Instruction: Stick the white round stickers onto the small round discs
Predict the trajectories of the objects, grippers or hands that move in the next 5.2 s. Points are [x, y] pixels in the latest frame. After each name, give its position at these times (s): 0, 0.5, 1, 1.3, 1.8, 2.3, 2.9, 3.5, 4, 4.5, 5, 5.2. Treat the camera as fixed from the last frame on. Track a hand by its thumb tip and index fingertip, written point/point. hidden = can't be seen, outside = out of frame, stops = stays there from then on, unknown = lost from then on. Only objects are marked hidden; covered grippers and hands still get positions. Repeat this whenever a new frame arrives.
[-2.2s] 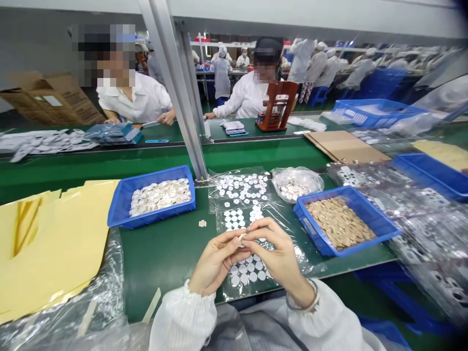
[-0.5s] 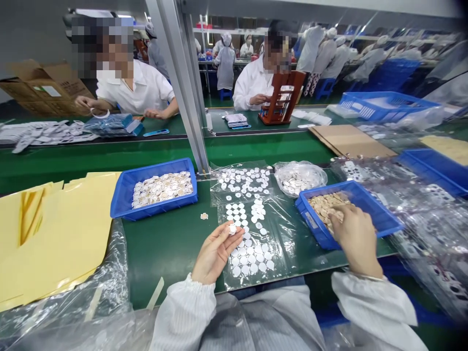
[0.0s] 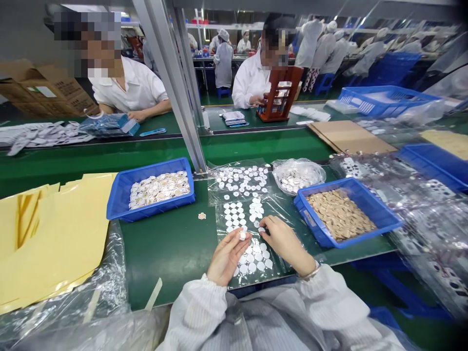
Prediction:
small round disc: [243, 234] [241, 224] [232, 215] [228, 218] [242, 228] [246, 236] [246, 236] [244, 234] [245, 233] [245, 231] [244, 230] [246, 225]
white round sticker: [261, 229] [257, 228] [238, 246] [237, 248] [250, 241] [247, 242] [249, 243] [246, 237] [247, 236] [248, 232] [246, 230] [249, 226]
left hand: [241, 234]/[242, 229] [239, 224]/[240, 221] [227, 213]/[228, 210] [223, 214]/[223, 209] [236, 223]/[241, 216] [242, 236]/[247, 224] [243, 235]/[250, 225] [238, 230]/[244, 222] [239, 228]/[248, 222] [244, 226]/[246, 221] [247, 227]/[244, 223] [250, 223]/[249, 218]
right hand: [263, 230]/[259, 229] [259, 232]/[253, 227] [244, 247]/[238, 238] [245, 249]/[241, 244] [257, 239]/[256, 235] [253, 238]/[253, 236] [255, 237]/[252, 236] [245, 241]/[250, 228] [247, 237]/[251, 228] [248, 234]/[249, 227] stops

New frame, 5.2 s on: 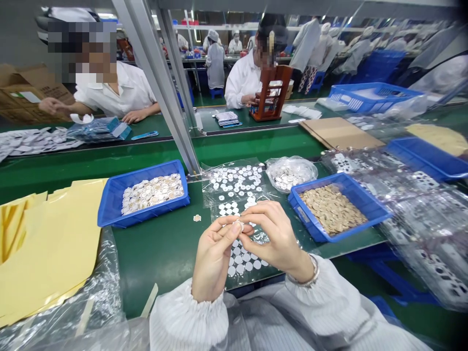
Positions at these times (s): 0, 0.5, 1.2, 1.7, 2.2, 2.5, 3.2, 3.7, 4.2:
small round disc: [239, 225] [285, 186] hidden hidden hidden hidden hidden hidden hidden
white round sticker: [240, 225] [285, 186] hidden hidden hidden hidden hidden hidden hidden
small round disc: [197, 217] [195, 219] [225, 228] [230, 232] [227, 233] [226, 235] [224, 240] [229, 243] [224, 230]
left hand: [242, 222]/[242, 218] [198, 219]/[197, 218] [225, 226]/[226, 225] [228, 224]/[233, 219] [229, 231]/[233, 220] [229, 236]/[232, 222] [230, 238]/[232, 226] [234, 240]/[237, 228] [223, 230]/[226, 222]
right hand: [243, 230]/[240, 225] [285, 186]/[291, 203] [227, 229]/[227, 220] [234, 221]/[230, 229] [234, 230]/[233, 229] [234, 232]/[232, 234] [238, 236]/[235, 237] [239, 236]/[239, 241] [345, 202]/[349, 196]

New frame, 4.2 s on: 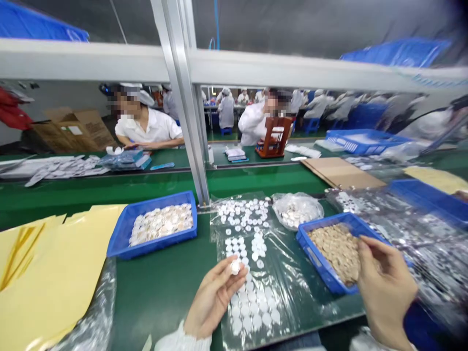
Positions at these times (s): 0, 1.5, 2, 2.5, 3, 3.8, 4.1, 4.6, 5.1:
small round disc: [235, 266] [220, 245] [219, 244] [220, 245] [224, 245] [234, 247] [246, 253] [241, 247] [237, 247]
white round sticker: [260, 264] [260, 264] [260, 264] [260, 264] [260, 264] [263, 259] [256, 266] [238, 282] [246, 280]
left hand: [234, 266]/[236, 257] [220, 248]/[219, 238] [219, 249]/[216, 236] [218, 249]/[216, 235] [221, 247]/[221, 235] [231, 248]/[233, 242] [243, 253]/[244, 247] [238, 248]/[240, 241] [234, 245]/[236, 238]
right hand: [357, 244]/[360, 238] [334, 250]/[330, 255] [335, 251]/[330, 255] [333, 249]/[346, 267] [345, 242]/[341, 240] [264, 257]/[265, 259] [242, 278]/[241, 281] [245, 282]/[243, 276] [247, 286]/[250, 280]

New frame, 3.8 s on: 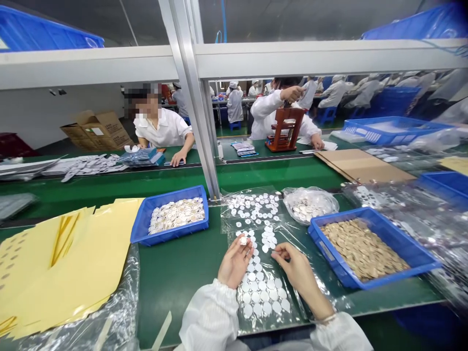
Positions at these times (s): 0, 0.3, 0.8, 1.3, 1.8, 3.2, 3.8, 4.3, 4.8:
small round disc: [244, 240] [256, 246] [250, 240] [247, 239] [263, 269] [260, 277] [257, 270] hidden hidden
white round sticker: [273, 253] [265, 259] [248, 273] [256, 271] [268, 272] [261, 277] [258, 270] hidden hidden
left hand: [241, 241]/[242, 235] [252, 245]/[253, 240] [248, 241]/[250, 234] [243, 237]/[245, 230] [262, 271]/[265, 256] [258, 277]/[267, 251] [263, 268]/[263, 256] [250, 254]/[254, 247] [236, 249]/[239, 245]
right hand: [273, 251]/[274, 253] [251, 270]/[250, 272] [255, 273]/[252, 267] [256, 276]/[259, 271] [267, 277]/[270, 268] [259, 286]/[260, 268] [259, 274]/[257, 265] [294, 224]/[298, 214] [268, 260]/[267, 253]

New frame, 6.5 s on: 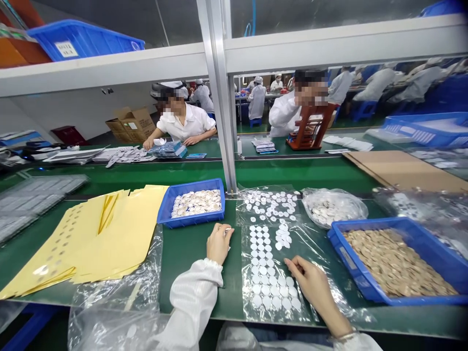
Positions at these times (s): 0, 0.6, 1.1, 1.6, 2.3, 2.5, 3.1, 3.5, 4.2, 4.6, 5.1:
small round disc: hidden hidden [256, 253] [265, 254] [262, 254] [261, 256] [265, 253] [266, 253] [266, 256] [267, 255] [270, 258]
left hand: [233, 230]/[235, 230] [236, 249]/[239, 247] [258, 249]/[259, 263] [265, 253]/[264, 259] [262, 252]/[258, 258] [262, 251]/[262, 242] [267, 256]/[267, 248] [267, 255]/[266, 248] [268, 257]/[268, 250] [267, 257]/[266, 249] [273, 261]/[272, 253]
right hand: [286, 261]/[296, 276] [287, 261]/[295, 276] [263, 256]/[261, 248] [267, 248]/[265, 251] [264, 255]/[262, 249] [268, 254]/[268, 254] [271, 255]/[270, 257] [272, 256]/[271, 258] [271, 259]/[271, 263] [275, 257]/[274, 259] [279, 261]/[276, 260]

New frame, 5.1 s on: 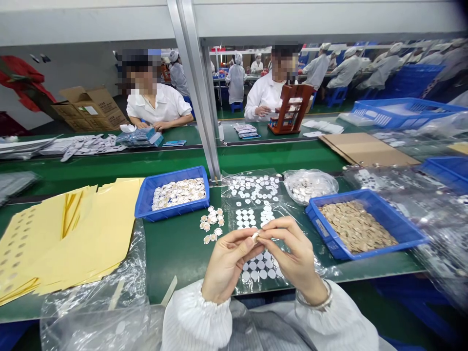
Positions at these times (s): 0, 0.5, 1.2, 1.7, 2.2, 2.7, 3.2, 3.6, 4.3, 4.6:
small round disc: [255, 237] [257, 237] [246, 232] [249, 235] [248, 226] [239, 221] [253, 233] [253, 236] stops
white round sticker: hidden hidden [264, 224] [263, 223] [256, 232] [242, 250] [258, 234] [260, 235] stops
left hand: [258, 239]/[256, 232] [258, 238]/[257, 231] [242, 232]/[243, 228] [246, 234]/[247, 231] [244, 225]/[249, 220] [234, 219]/[233, 214] [248, 231]/[250, 224] [249, 232]/[251, 225] [249, 233]/[252, 226] [252, 235]/[257, 227]
right hand: [263, 238]/[260, 238] [264, 238]/[262, 241] [324, 219]/[322, 219] [264, 224]/[266, 225] [253, 248]/[245, 248] [243, 257]/[245, 249] [260, 239]/[260, 230] [258, 240]/[261, 233] stops

